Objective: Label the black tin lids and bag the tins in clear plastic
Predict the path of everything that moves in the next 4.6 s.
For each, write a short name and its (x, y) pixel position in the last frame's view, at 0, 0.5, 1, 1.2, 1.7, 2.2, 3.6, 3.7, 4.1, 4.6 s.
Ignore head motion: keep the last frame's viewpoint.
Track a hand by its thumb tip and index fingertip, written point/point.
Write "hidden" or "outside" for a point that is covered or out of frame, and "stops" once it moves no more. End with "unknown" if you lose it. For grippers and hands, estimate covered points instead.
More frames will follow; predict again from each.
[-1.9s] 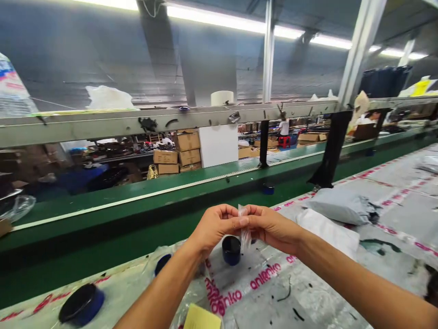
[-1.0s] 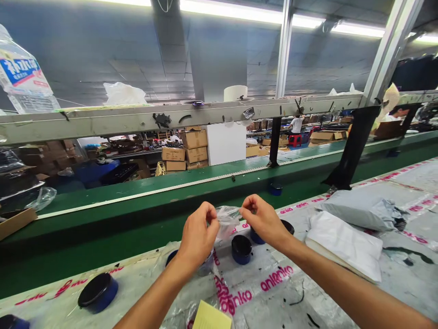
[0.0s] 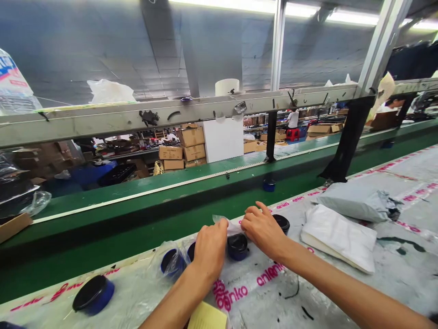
clear plastic bag: (227, 226) (234, 234) (236, 239) (229, 233) (231, 230) (229, 241) (235, 240) stops
clear plastic bag: hidden hidden hidden hidden hidden hidden hidden hidden (372, 197) (284, 209)
left hand: (218, 235)/(225, 229) (222, 246)/(230, 250) (227, 254)/(230, 251) (221, 247)/(224, 242) (223, 241)/(227, 236) (213, 230)/(218, 231) (311, 245)/(308, 240) (333, 253)/(329, 240) (350, 256)/(339, 246) (282, 199)/(272, 205)
right hand: (247, 226)/(246, 232) (255, 245)/(252, 250) (253, 257)/(248, 261) (245, 249)/(242, 255) (243, 237)/(243, 245) (247, 226)/(238, 227) (337, 225)/(339, 232) (343, 225)/(340, 232) (399, 198)/(392, 202) (278, 202)/(276, 206)

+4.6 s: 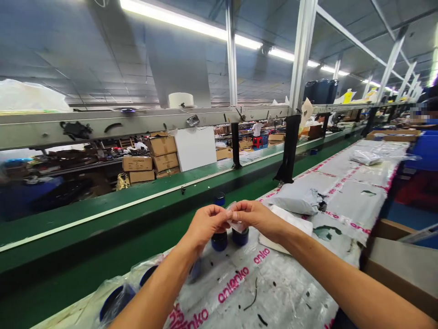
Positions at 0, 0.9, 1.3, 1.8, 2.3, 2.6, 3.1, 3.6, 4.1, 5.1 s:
blue tin with black lid: (219, 240) (219, 240) (219, 240) (218, 237) (217, 235) (215, 227) (213, 227) (216, 233) stops
clear plastic bag: (236, 220) (216, 224) (217, 229) (216, 231) (214, 223) (211, 216) (211, 220) (211, 228) stops
left hand: (234, 211)/(228, 217) (204, 236)/(206, 237) (205, 244)/(208, 247) (210, 240)/(204, 240) (213, 239)/(206, 240) (213, 232)/(208, 234) (211, 229)/(208, 232) (192, 229)/(193, 237) (221, 226)/(220, 226) (275, 245)/(275, 231)
right hand: (230, 215)/(231, 218) (229, 232)/(228, 235) (231, 243)/(231, 245) (230, 240)/(230, 242) (225, 236)/(225, 238) (224, 229)/(223, 233) (222, 230)/(221, 234) (227, 212)/(223, 212) (278, 239)/(280, 236) (279, 228)/(279, 233)

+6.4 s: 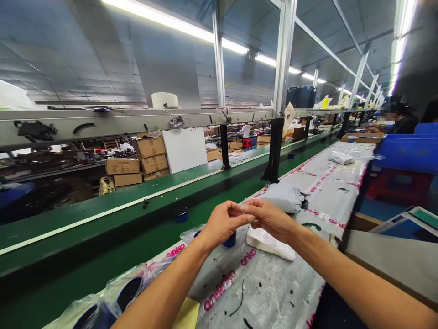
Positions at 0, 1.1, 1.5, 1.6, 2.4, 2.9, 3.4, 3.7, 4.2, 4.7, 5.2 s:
blue tin with black lid: (198, 237) (198, 237) (198, 237) (198, 237) (198, 237) (198, 237) (198, 237) (198, 237) (198, 237) (194, 246) (202, 240)
blue tin with black lid: (229, 239) (229, 239) (229, 239) (229, 239) (228, 222) (226, 219) (223, 233) (223, 233) (223, 235) (211, 237) hidden
clear plastic bag: (192, 237) (192, 237) (192, 237) (192, 237) (192, 237) (192, 237) (192, 237) (192, 237) (192, 237) (184, 244) (193, 238)
clear plastic bag: (245, 210) (228, 218) (231, 223) (231, 225) (228, 216) (226, 216) (223, 227) (222, 229) (222, 232) (210, 234) hidden
left hand: (252, 216)/(243, 213) (215, 226)/(218, 224) (217, 240)/(220, 245) (218, 241)/(221, 245) (226, 229)/(221, 224) (217, 210)/(214, 212) (214, 215)/(214, 221) (215, 216)/(215, 223) (202, 223)/(200, 219) (199, 235)/(198, 238) (197, 231)/(196, 234)
right hand: (242, 207)/(246, 212) (238, 221)/(238, 224) (241, 236)/(243, 242) (240, 238)/(242, 243) (239, 234)/(239, 236) (237, 207)/(237, 209) (227, 220)/(226, 216) (226, 228)/(224, 225) (220, 221)/(217, 220) (202, 239)/(205, 224) (205, 227)/(208, 228)

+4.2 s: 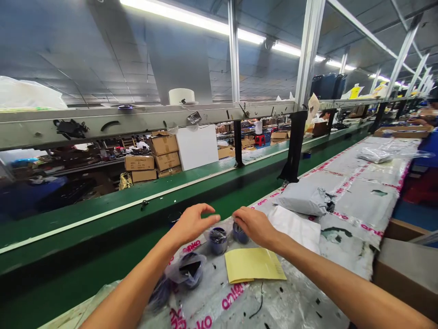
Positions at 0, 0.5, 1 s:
blue tin with black lid: (240, 233) (228, 234) hidden
clear plastic bag: (239, 230) (226, 232) hidden
left hand: (219, 219)/(216, 216) (216, 231)/(215, 234) (214, 227)/(213, 231)
right hand: (236, 219)/(233, 218) (219, 236)/(221, 221) (221, 224)/(223, 225)

